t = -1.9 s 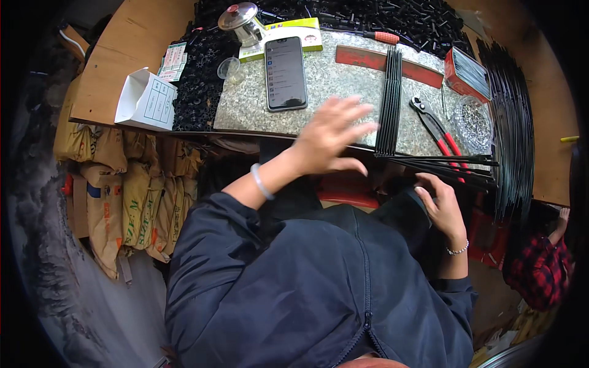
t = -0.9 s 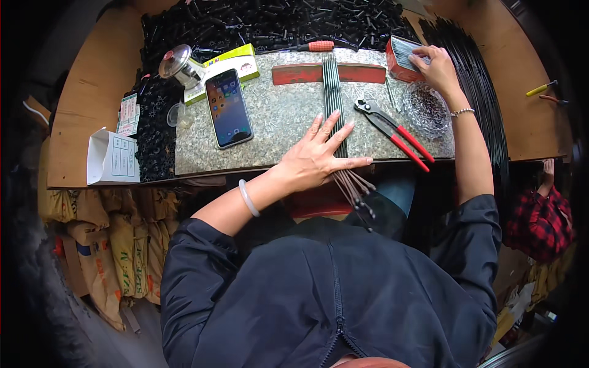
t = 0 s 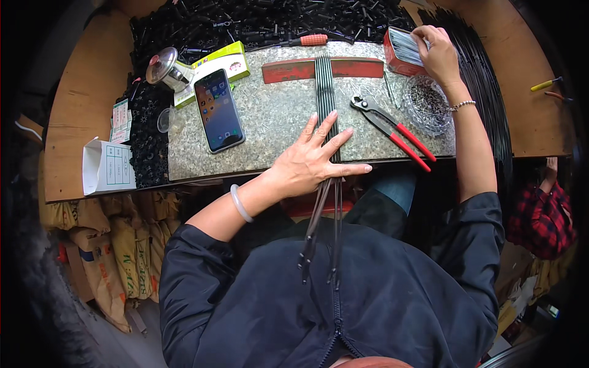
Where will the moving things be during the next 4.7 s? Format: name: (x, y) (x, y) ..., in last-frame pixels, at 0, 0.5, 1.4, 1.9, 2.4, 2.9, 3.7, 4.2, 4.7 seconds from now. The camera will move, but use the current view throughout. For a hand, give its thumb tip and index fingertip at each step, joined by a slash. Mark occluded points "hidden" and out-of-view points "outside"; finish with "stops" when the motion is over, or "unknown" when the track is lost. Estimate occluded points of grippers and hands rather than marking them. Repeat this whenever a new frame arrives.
left hand: (341, 175)/(369, 168) (337, 167)/(370, 163) (332, 163)/(371, 164) (331, 163)/(371, 163) (332, 165)/(371, 160) (338, 167)/(369, 159) stops
right hand: (413, 36)/(415, 35) (342, 53)/(341, 49) (332, 54)/(330, 50) (329, 55)/(325, 48) (396, 34)/(400, 31) (392, 30)/(393, 29) (333, 51)/(337, 51) (327, 52)/(331, 52) (326, 52)/(324, 50)

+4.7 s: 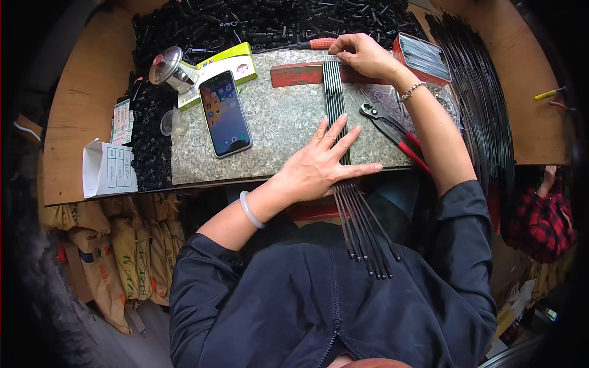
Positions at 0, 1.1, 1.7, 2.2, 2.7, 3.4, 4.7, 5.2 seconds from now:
bundle of black umbrella ribs: (339, 158) (354, 155) (358, 158) (355, 160) (353, 157) (343, 144) hidden (370, 248)
thin silver tie wire: hidden hidden (423, 205) (411, 215) (397, 221) (374, 196) hidden hidden
left hand: (350, 176)/(381, 167) (391, 200)/(408, 174) (382, 206)/(391, 188) (381, 210)/(391, 192) (379, 218)/(389, 195) (368, 228)/(402, 183) (436, 273)/(438, 217) (396, 346)/(439, 186)
right hand: (335, 56)/(332, 54) (427, 45)/(429, 44) (445, 206)/(449, 205) (437, 211)/(439, 211) (425, 220)/(428, 217) (413, 256)/(468, 183) (357, 208)/(352, 204) (357, 215)/(337, 204)

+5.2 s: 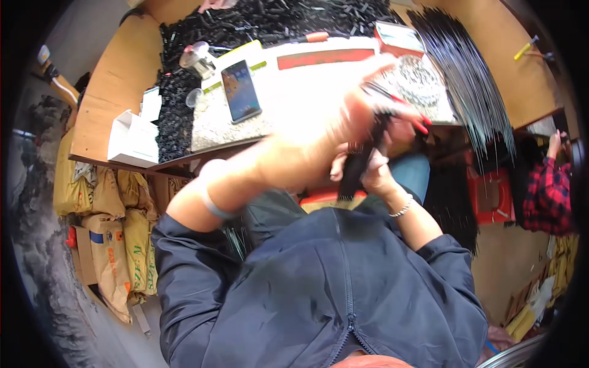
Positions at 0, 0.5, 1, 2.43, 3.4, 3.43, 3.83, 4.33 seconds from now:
bundle of black umbrella ribs: (361, 161) (353, 197) (363, 182) (353, 213) stops
black plastic umbrella top cap: hidden hidden hidden (303, 118) (316, 120) (316, 120) (314, 122) (318, 126)
black plastic umbrella runner tube: hidden hidden hidden (319, 124) (339, 128) stops
thin silver tie wire: hidden (362, 137) (375, 131) (362, 145) stops
thin silver tie wire: hidden (359, 130) (374, 125) (359, 137) stops
left hand: (362, 114)/(392, 74) (274, 29)/(271, 27) (271, 23)/(265, 19) (319, 120)/(331, 120) (340, 126)/(345, 131) (339, 125)/(346, 129) (335, 122)/(346, 112) (339, 126)/(350, 127)
right hand: (353, 157)/(335, 153) (357, 137)/(344, 156) (366, 131)/(352, 150) (356, 160)/(349, 162) stops

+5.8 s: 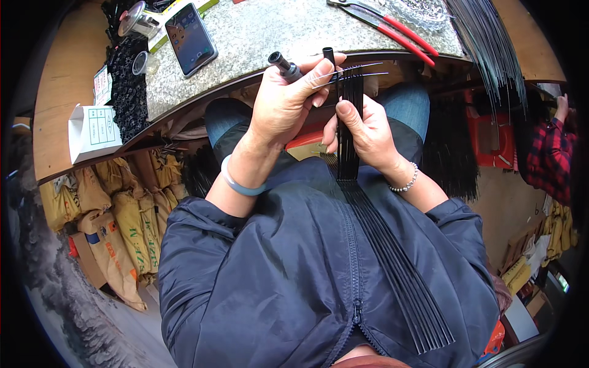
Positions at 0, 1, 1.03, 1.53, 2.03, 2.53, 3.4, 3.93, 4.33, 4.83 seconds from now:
black plastic umbrella top cap: (286, 67) (286, 79) (288, 76) (292, 75) (286, 72) (289, 32) (322, 42) (321, 37) (326, 42) (335, 50)
black plastic umbrella runner tube: (330, 63) (333, 68) (333, 68) (338, 67) (332, 68) (328, 68) (333, 83) hidden hidden hidden
thin silver tie wire: (348, 69) (356, 71) (356, 71) (351, 70) (343, 72) (338, 74) (339, 72) (343, 71) (343, 74) (360, 73)
left hand: (323, 63)/(337, 56) (332, 86)/(335, 62) (332, 85)/(336, 62) (338, 86)/(342, 74) (325, 89)/(329, 82) (285, 21)/(312, 18) (317, 32)/(334, 27) (327, 53)/(342, 59) (335, 60)/(345, 61) (345, 96)/(347, 58)
right hand: (343, 101)/(330, 104) (354, 99)/(325, 102) (354, 100)/(324, 100) (360, 94)/(323, 113) (358, 88)/(320, 130) (350, 93)/(331, 137) (350, 91)/(332, 134) (353, 92)/(332, 133) (355, 93)/(333, 134) (362, 97)/(339, 138)

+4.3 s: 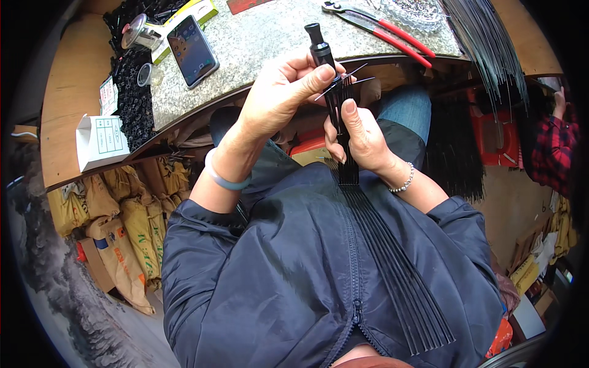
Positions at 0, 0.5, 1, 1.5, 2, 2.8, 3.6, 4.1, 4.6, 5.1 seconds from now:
bundle of black umbrella ribs: (348, 170) (347, 172) (359, 170) (323, 73) (304, 79) (299, 92) stops
black plastic umbrella top cap: (320, 51) (330, 58) (365, 99) (293, 5) (314, 11) (295, 18) (290, 16) (286, 17) (283, 21) (277, 24)
thin silver tie wire: (350, 84) (343, 89) hidden hidden hidden (299, 48) (295, 46) (292, 48) stops
thin silver tie wire: (340, 81) (356, 79) hidden hidden hidden hidden hidden hidden hidden hidden
left hand: (329, 68)/(341, 68) (341, 103)/(342, 65) (355, 157)/(361, 121) (262, 37)/(315, 29) (333, 59)/(306, 30) (297, 53)/(296, 37) (301, 50)/(289, 33) (295, 53)/(287, 36) stops
right hand: (351, 99)/(332, 140) (358, 103)/(338, 144) (370, 136)/(341, 161) (315, 56)/(309, 93) (320, 68)/(303, 84) (315, 63)/(305, 68) (312, 66)/(305, 65) (307, 65)/(299, 71) (299, 70)/(297, 73) (302, 68)/(295, 64)

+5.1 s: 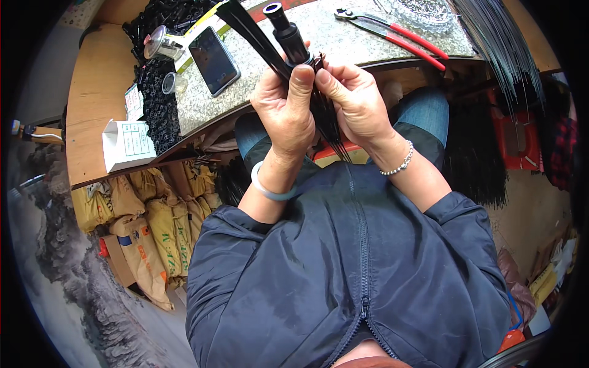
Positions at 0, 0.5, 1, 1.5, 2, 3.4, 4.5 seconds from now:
bundle of black umbrella ribs: (315, 99) (317, 98) (317, 96) (288, 82) (286, 86) (253, 81) (275, 88)
red-handled pincers: (393, 33) (393, 33) (393, 33) (393, 33) (393, 33) (382, 38) (357, 132)
black plastic umbrella top cap: (289, 36) (290, 37) (299, 39) (245, 34) (268, 36) (224, 43) (256, 41)
thin silver tie wire: (307, 62) (311, 63) (317, 66) (285, 62) (293, 68) (253, 60) (280, 70)
left hand: (304, 66)/(301, 45) (303, 73)/(303, 43) (292, 75)/(310, 44) (322, 64)/(326, 47) (321, 58)/(323, 51) (274, 49)/(277, 33) (303, 54)/(306, 37)
right hand: (317, 77)/(310, 73) (325, 75)/(318, 72) (328, 72)/(314, 75) (296, 129)/(306, 107) (306, 89)/(311, 69) (405, 82)/(404, 58) (407, 182)/(377, 155)

